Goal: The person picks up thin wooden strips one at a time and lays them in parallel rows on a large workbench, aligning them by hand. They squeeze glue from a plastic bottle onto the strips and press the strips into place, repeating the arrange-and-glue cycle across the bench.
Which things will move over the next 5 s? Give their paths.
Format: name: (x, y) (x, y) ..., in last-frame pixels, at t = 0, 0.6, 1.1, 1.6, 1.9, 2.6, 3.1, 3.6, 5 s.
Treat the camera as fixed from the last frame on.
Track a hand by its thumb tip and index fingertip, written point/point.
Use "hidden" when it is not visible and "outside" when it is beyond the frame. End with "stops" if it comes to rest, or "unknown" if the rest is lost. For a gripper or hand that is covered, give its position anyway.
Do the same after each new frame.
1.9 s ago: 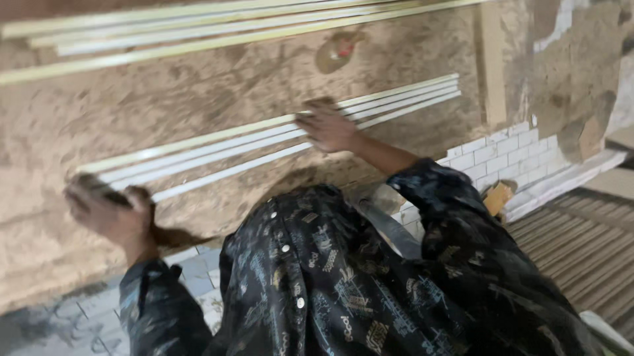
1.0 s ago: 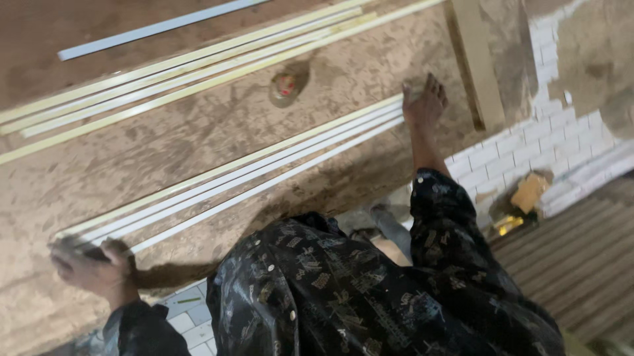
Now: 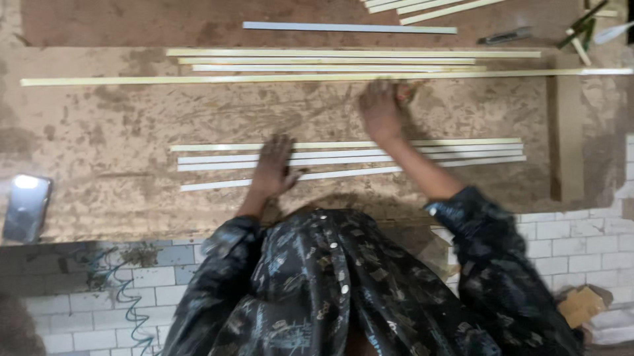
plastic glue bottle with red nozzle: (401, 95) (384, 171) (399, 193) (328, 127) (222, 144) (202, 137) (301, 140) (455, 154) (328, 139)
thin pale yellow strip: (347, 144) (333, 98) (363, 74) stops
left hand: (300, 170)/(289, 138) (305, 125)/(289, 88) (270, 108)/(248, 76) (188, 178)/(163, 162) (202, 170)/(167, 155) (205, 168)/(166, 155) (207, 170)/(175, 156) (201, 177)/(176, 161) (206, 169)/(178, 153)
right hand: (373, 113)/(364, 97) (391, 175)/(391, 160) (393, 203)/(392, 187) (324, 145)/(343, 101) (236, 158)/(232, 122) (220, 148)/(218, 118) (306, 152)/(316, 130) (444, 161)/(466, 151) (329, 145)/(341, 126)

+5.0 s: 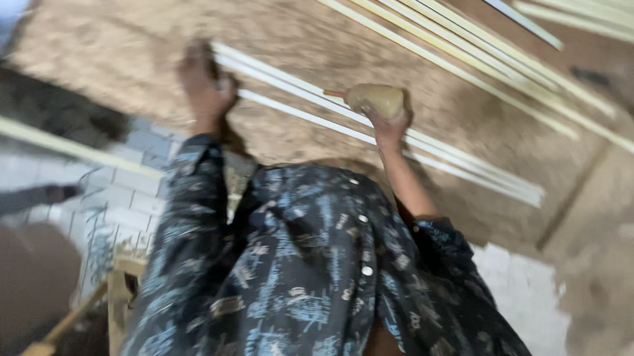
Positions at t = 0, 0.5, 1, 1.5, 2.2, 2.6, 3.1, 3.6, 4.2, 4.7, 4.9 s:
plastic glue bottle with red nozzle: (374, 101) (247, 28) (362, 41) (390, 52) stops
left hand: (227, 72)/(203, 38) (228, 67)/(200, 30) (226, 68)/(203, 33) (227, 67)/(192, 27) (230, 66)/(198, 25) (234, 66)/(200, 28) (232, 70)/(210, 29) (217, 73)/(193, 35) unknown
right hand: (366, 107)/(388, 93) (254, 49)/(266, 17) (384, 33)/(367, 50) (381, 60)/(361, 66) (239, 69)/(210, 39) (238, 64)/(214, 38) (223, 71)/(205, 39) (373, 154)/(373, 126) (502, 196)/(532, 187) (466, 185)/(492, 175) (476, 182)/(501, 171)

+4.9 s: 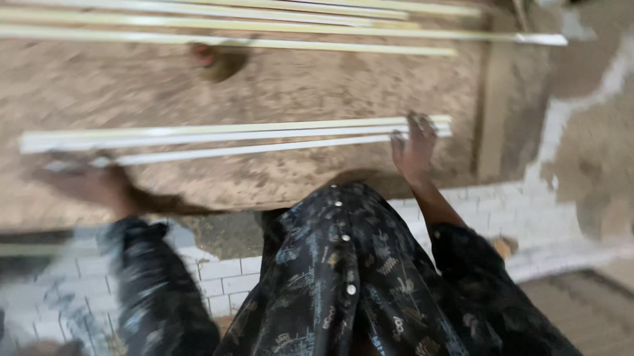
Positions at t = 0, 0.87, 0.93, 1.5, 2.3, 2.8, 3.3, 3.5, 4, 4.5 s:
plastic glue bottle with red nozzle: (213, 61) (217, 35) (214, 33) (52, 86) (84, 98) (103, 104) (218, 114) (270, 122) (379, 141) (477, 148)
left hand: (89, 157)/(53, 150) (171, 131)/(132, 125) (172, 130)/(133, 123) (175, 128)/(139, 120) (177, 123)/(138, 115) (178, 122)/(137, 116) (175, 130)/(139, 125) (172, 138)/(137, 130) (156, 154)/(117, 145) (141, 155)/(106, 144)
right hand: (390, 135)/(407, 114) (234, 19)/(229, 2) (238, 29)/(233, 3) (104, 93)/(82, 35) unknown

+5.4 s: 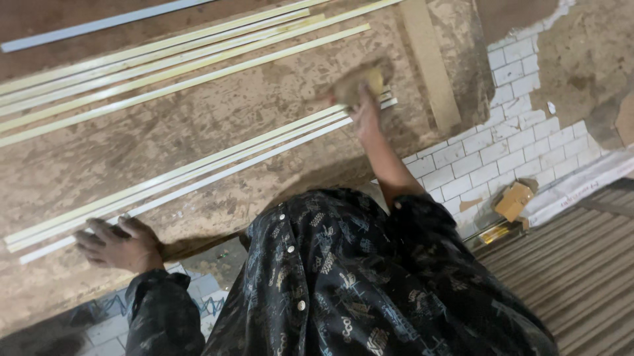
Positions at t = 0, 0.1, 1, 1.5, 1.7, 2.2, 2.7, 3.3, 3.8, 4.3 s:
plastic glue bottle with red nozzle: (357, 86) (355, 70) (379, 41) stops
left hand: (119, 217)/(88, 220) (121, 214)/(90, 217) (118, 198)/(80, 203) (121, 194)/(95, 199) (120, 193)/(92, 198) (118, 195)/(88, 199) (119, 194)/(89, 199) (126, 203)/(96, 207) (142, 199)/(112, 194) (138, 210)/(103, 203)
right hand: (363, 77)/(361, 71) (375, 52)/(349, 52) (152, 164)/(137, 159) (51, 230)/(14, 237) (44, 228)/(11, 239) (36, 239)/outside (20, 240)/outside (121, 205)/(94, 203) (283, 156)/(260, 146) (395, 122)/(388, 96)

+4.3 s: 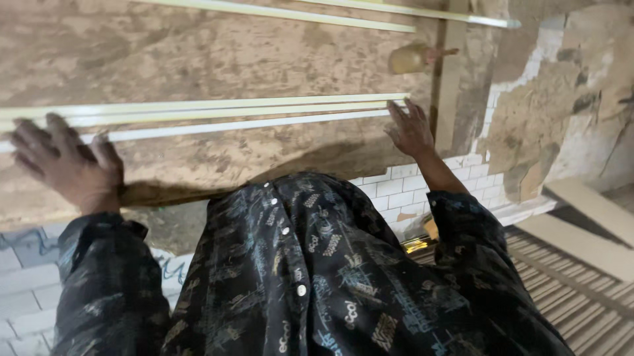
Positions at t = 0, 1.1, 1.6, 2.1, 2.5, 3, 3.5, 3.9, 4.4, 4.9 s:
plastic glue bottle with red nozzle: (413, 58) (397, 63) (416, 36) (105, 41) outside outside outside outside outside outside
left hand: (100, 135)/(50, 112) (53, 141)/outside (60, 128)/(19, 115) (68, 126)/(22, 113) (65, 117)/(21, 105) (68, 111)/(13, 102) (62, 107)/(14, 97) (66, 110)/(14, 99) (64, 114)/(8, 103) (66, 113)/(15, 102)
right hand: (386, 129)/(389, 103) (364, 82)/(366, 54) (398, 44)/(416, 36) (112, 65)/(71, 8) outside outside outside outside outside outside

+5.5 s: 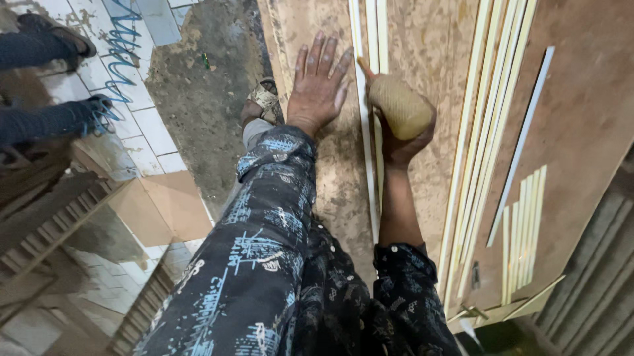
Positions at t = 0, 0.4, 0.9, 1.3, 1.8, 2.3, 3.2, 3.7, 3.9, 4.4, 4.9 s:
plastic glue bottle with red nozzle: (399, 105) (383, 190) (364, 258) (357, 294) (361, 337) (358, 338) (403, 310) stops
left hand: (347, 83)/(350, 48) (336, 88)/(341, 53) (332, 95)/(332, 57) (332, 95)/(332, 52) (335, 103)/(335, 60) (335, 103)/(335, 65) (334, 100)/(333, 59) (334, 95)/(332, 54) (334, 100)/(334, 56) (331, 91)/(330, 50) (333, 95)/(335, 54)
right hand: (375, 107)/(414, 95) (369, 186)/(400, 183) (356, 256)/(377, 260) (352, 290)/(362, 300) (364, 330)/(368, 345) (363, 330)/(368, 343) (403, 319)/(412, 307) (374, 295)/(379, 320) (373, 292)/(374, 313) (371, 289)/(376, 310) (359, 262)/(377, 278)

